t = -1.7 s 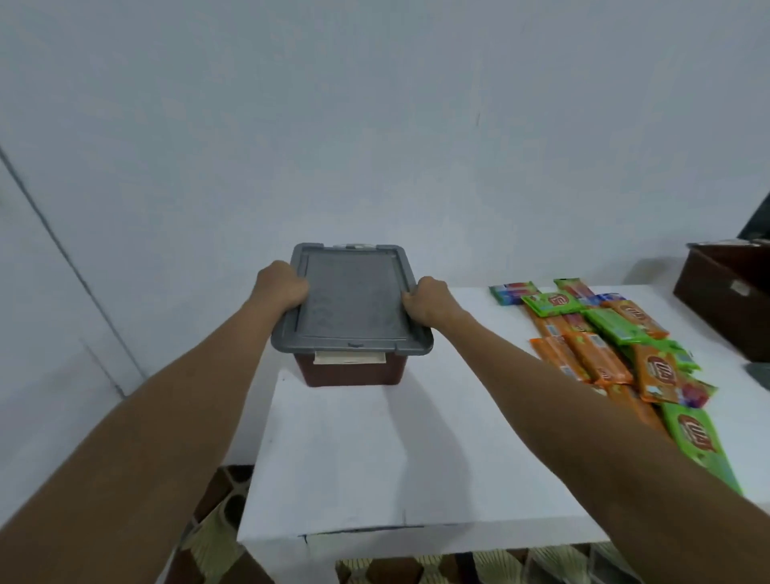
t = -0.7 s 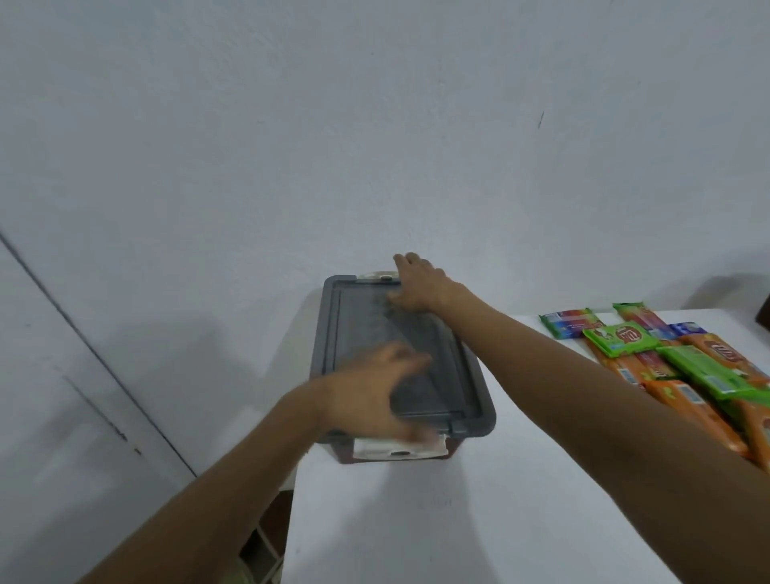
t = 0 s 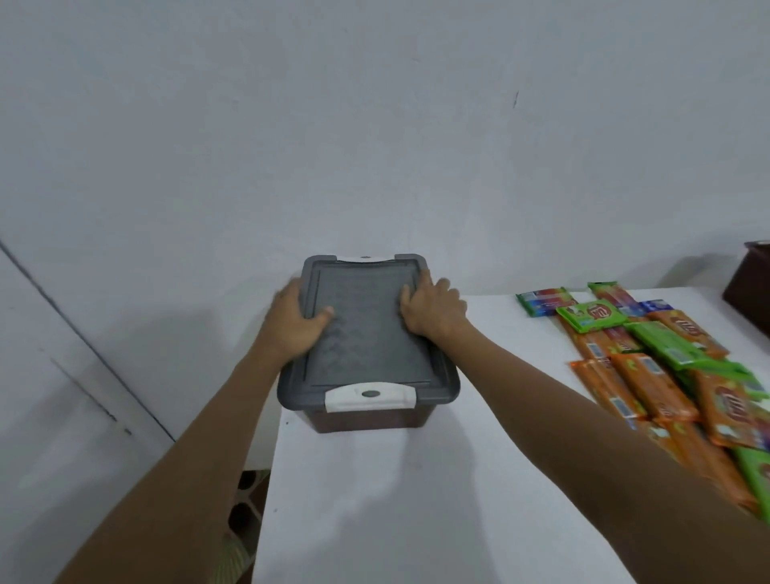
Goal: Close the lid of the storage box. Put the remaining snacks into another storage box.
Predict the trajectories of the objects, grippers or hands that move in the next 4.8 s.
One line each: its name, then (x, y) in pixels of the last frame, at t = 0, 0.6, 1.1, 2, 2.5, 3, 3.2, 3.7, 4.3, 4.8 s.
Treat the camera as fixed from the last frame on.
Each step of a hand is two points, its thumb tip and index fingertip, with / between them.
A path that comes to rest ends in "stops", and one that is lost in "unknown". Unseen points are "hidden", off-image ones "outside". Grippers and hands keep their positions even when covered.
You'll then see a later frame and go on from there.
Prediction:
brown storage box: (368, 403) (438, 445) (412, 397) stops
gray box lid: (367, 331) (424, 365) (399, 336) stops
orange snack pack: (654, 385) (654, 385) (659, 387) outside outside outside outside outside hidden hidden
orange snack pack: (729, 408) (729, 408) (718, 409) outside outside outside outside outside hidden hidden
green snack pack: (668, 344) (668, 344) (668, 344) (668, 344) (668, 344) (678, 347) (683, 341) outside outside outside
orange snack pack: (688, 332) (688, 332) (688, 332) (688, 332) (688, 332) (697, 336) (669, 329) outside outside outside
blue snack pack: (653, 307) (653, 307) (653, 307) (653, 307) (653, 307) (653, 307) (653, 307) (653, 307) (653, 307) (663, 321)
left hand: (333, 303)/(317, 282) (435, 362)/(407, 339) (693, 380)/(658, 375) outside outside (715, 331)/(672, 326) (714, 348)/(688, 353) outside outside (732, 399)/(675, 358)
right hand: (409, 289)/(426, 262) (540, 341)/(539, 312) (730, 406)/(738, 407) outside outside (744, 318)/(740, 322) (702, 338)/(695, 331) outside outside (690, 334)/(683, 329)

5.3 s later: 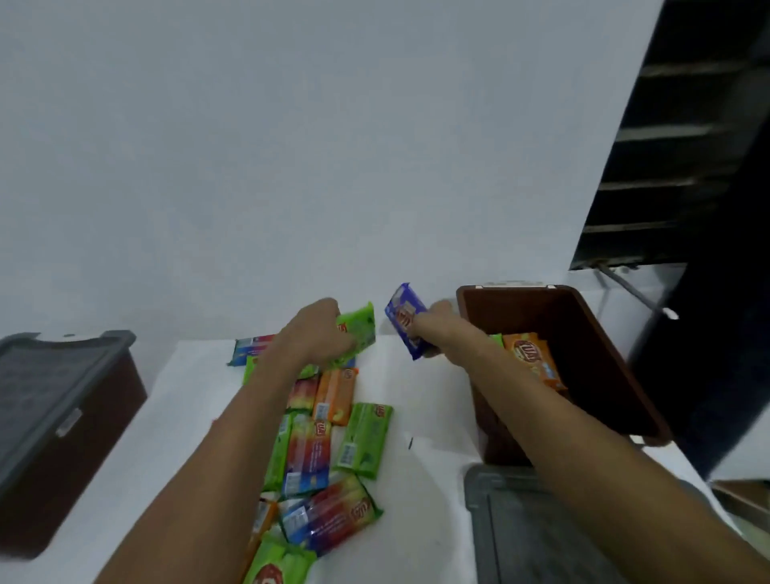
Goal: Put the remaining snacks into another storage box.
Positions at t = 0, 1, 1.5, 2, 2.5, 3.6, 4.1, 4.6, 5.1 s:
green snack pack: (349, 331) (507, 408) (507, 408) (507, 408) hidden hidden hidden hidden hidden
blue snack pack: (409, 319) (550, 411) (550, 411) (550, 411) (550, 411) hidden hidden hidden hidden
orange snack pack: (197, 526) (197, 526) (178, 555) (265, 409) (524, 404) (504, 413) (504, 413) hidden hidden
green snack pack: (365, 438) (365, 443) (365, 445) (376, 379) (578, 381) (539, 414) hidden hidden hidden
orange snack pack: (261, 524) (261, 524) (261, 524) (261, 524) hidden (240, 548) (357, 370) (439, 388) (513, 403)
rainbow snack pack: (331, 514) (331, 514) (331, 514) (331, 514) hidden (328, 523) (419, 361) (571, 396) (561, 408)
left hand: (357, 340)/(337, 328) (462, 367)/(470, 359) (197, 567)/(175, 530) (282, 408)/(266, 407) (536, 374)/(520, 349) (263, 540)/(231, 528) (369, 357)/(349, 375) (543, 384)/(526, 359) (392, 403)/(383, 402)
right hand: (410, 328)/(430, 318) (522, 346)/(520, 346) (341, 430)/(365, 416) (357, 373)/(363, 359) (546, 379)/(583, 352) (329, 565)/(299, 499) (410, 329)/(412, 357) (571, 397)/(565, 399) (418, 368)/(421, 368)

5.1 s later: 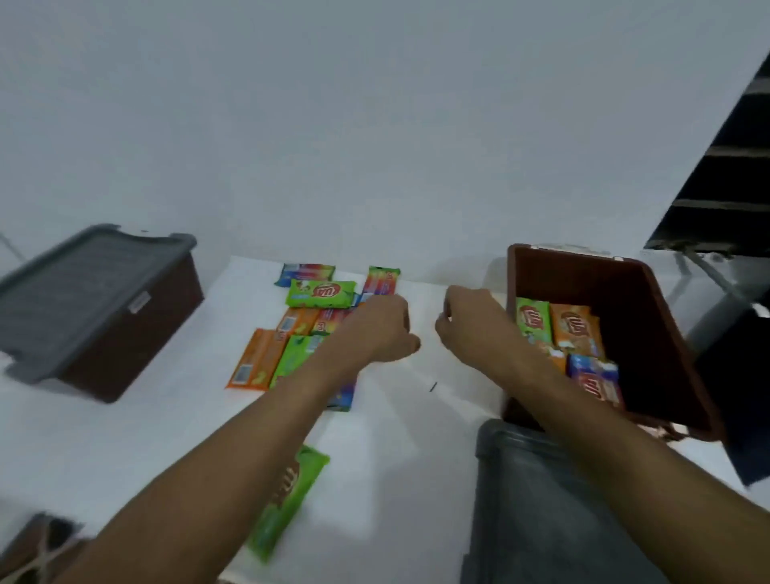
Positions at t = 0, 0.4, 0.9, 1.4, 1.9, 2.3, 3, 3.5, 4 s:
green snack pack: (286, 496) (273, 497) (354, 334) (563, 290) (549, 323) (530, 308) stops
rainbow snack pack: (343, 391) (325, 379) (403, 323) (604, 310) (570, 330) (575, 311) stops
orange snack pack: (257, 359) (257, 359) (257, 359) (257, 359) (257, 359) (261, 369) (332, 271) (434, 321) (548, 378)
orange snack pack: (365, 329) (365, 329) (365, 329) (365, 329) (365, 329) (361, 331) (378, 320) (616, 388) (596, 392)
left hand: (414, 341)/(405, 338) (299, 504)/(270, 438) (373, 330)/(362, 327) (566, 274)/(548, 243) (541, 302)/(541, 300) (283, 334)/(254, 339) (341, 286)/(326, 285) (590, 344)/(576, 313) (551, 336)/(545, 327)
right hand: (446, 311)/(450, 313) (308, 374)/(353, 331) (386, 325)/(383, 309) (583, 289)/(606, 286) (565, 279)/(569, 274) (352, 318)/(372, 317) (369, 334)/(368, 326) (588, 365)/(627, 343) (572, 330)/(572, 324)

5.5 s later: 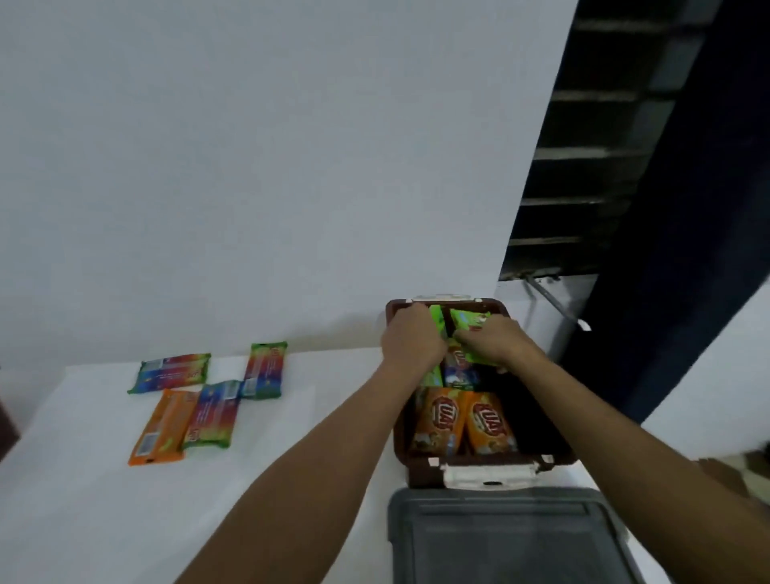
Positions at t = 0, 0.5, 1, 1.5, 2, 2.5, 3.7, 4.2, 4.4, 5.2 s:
gray box lid: (511, 539) (511, 539) (511, 539) (511, 539) (511, 539) (511, 539) (511, 539) (511, 539) (511, 539) outside
green snack pack: (434, 343) (423, 346) (421, 354) (421, 354) (421, 354) hidden hidden hidden hidden hidden
green snack pack: (473, 334) (461, 354) (458, 363) (458, 363) (458, 363) (458, 363) hidden hidden hidden hidden
orange snack pack: (164, 426) (164, 426) (164, 426) (174, 416) (238, 385) hidden (422, 346) stops
rainbow snack pack: (213, 414) (213, 414) (213, 414) (209, 409) (281, 384) (466, 330) (461, 346) stops
rainbow snack pack: (170, 372) (170, 372) (170, 372) (170, 372) (170, 372) (170, 372) (183, 391) (346, 384) (422, 380) (432, 415)
rainbow snack pack: (265, 370) (265, 370) (265, 370) (265, 370) (265, 370) (265, 370) (253, 384) (483, 382) (479, 396) (482, 418)
left hand: (435, 331)/(427, 323) (469, 398)/(456, 375) (446, 394)/(440, 374) (172, 428)/(146, 433) (248, 386)/(234, 385) (443, 347)/(440, 328) (193, 402)/(175, 387) (450, 381)/(442, 352) (455, 424)/(449, 389) outside/(392, 568)
right hand: (454, 330)/(472, 336) (470, 367)/(477, 366) (464, 401)/(469, 399) (202, 420)/(223, 400) (270, 399)/(277, 381) (456, 335)/(481, 328) (243, 401)/(260, 387) (456, 359)/(451, 373) (469, 410)/(480, 395) (610, 575)/(629, 554)

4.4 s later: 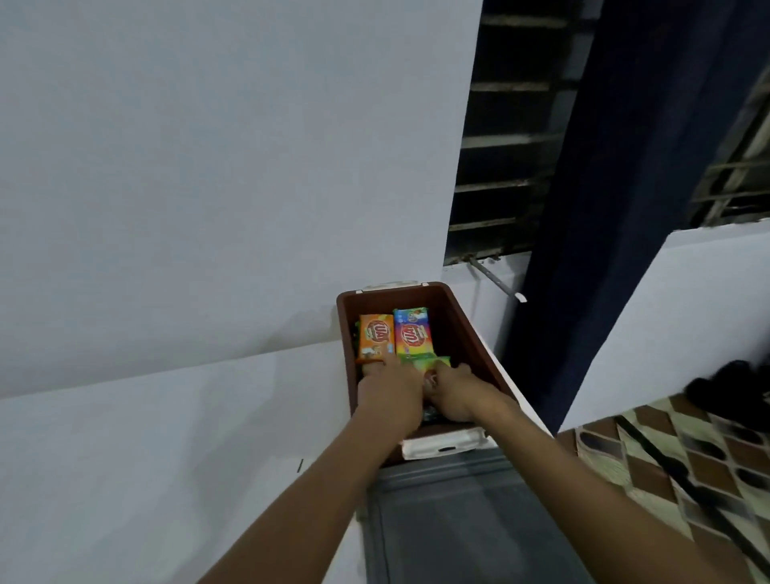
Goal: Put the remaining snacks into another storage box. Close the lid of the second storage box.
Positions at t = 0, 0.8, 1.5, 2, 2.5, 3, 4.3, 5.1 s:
brown storage box: (415, 367) (415, 367) (415, 367) (415, 367) (415, 367) (415, 367) (429, 432) outside
gray box lid: (463, 524) (478, 569) (482, 524) (417, 362) (427, 359) (423, 361) (416, 360) (202, 538)
rainbow snack pack: (375, 365) (387, 396) hidden hidden hidden hidden hidden hidden
rainbow snack pack: (431, 373) (433, 392) hidden hidden hidden hidden hidden hidden
left hand: (410, 402)/(402, 371) (387, 555)/(362, 546) (320, 494)/(295, 452) (343, 340)/(341, 319) (355, 340)/(343, 351) (369, 345)/(344, 320) (368, 369)/(353, 362) (60, 572)/(84, 535)
right hand: (422, 387)/(433, 372) (555, 513)/(570, 493) (643, 490)/(608, 485) (506, 368)/(506, 369) (499, 367)/(493, 363) (472, 344)/(482, 326) (427, 330)/(463, 311) (247, 466)/(297, 411)

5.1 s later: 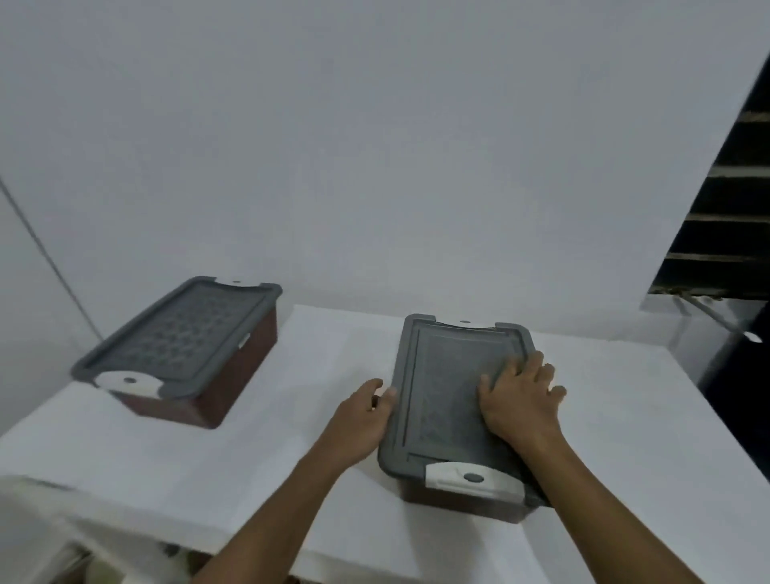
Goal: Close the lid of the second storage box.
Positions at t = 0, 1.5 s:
brown storage box: (217, 379) (289, 455)
gray box lid: (183, 334) (311, 374)
brown storage box: (463, 488) (437, 481)
left hand: (395, 385)/(391, 378) (283, 357)/(268, 343)
right hand: (487, 377)/(522, 356) (377, 364)/(407, 342)

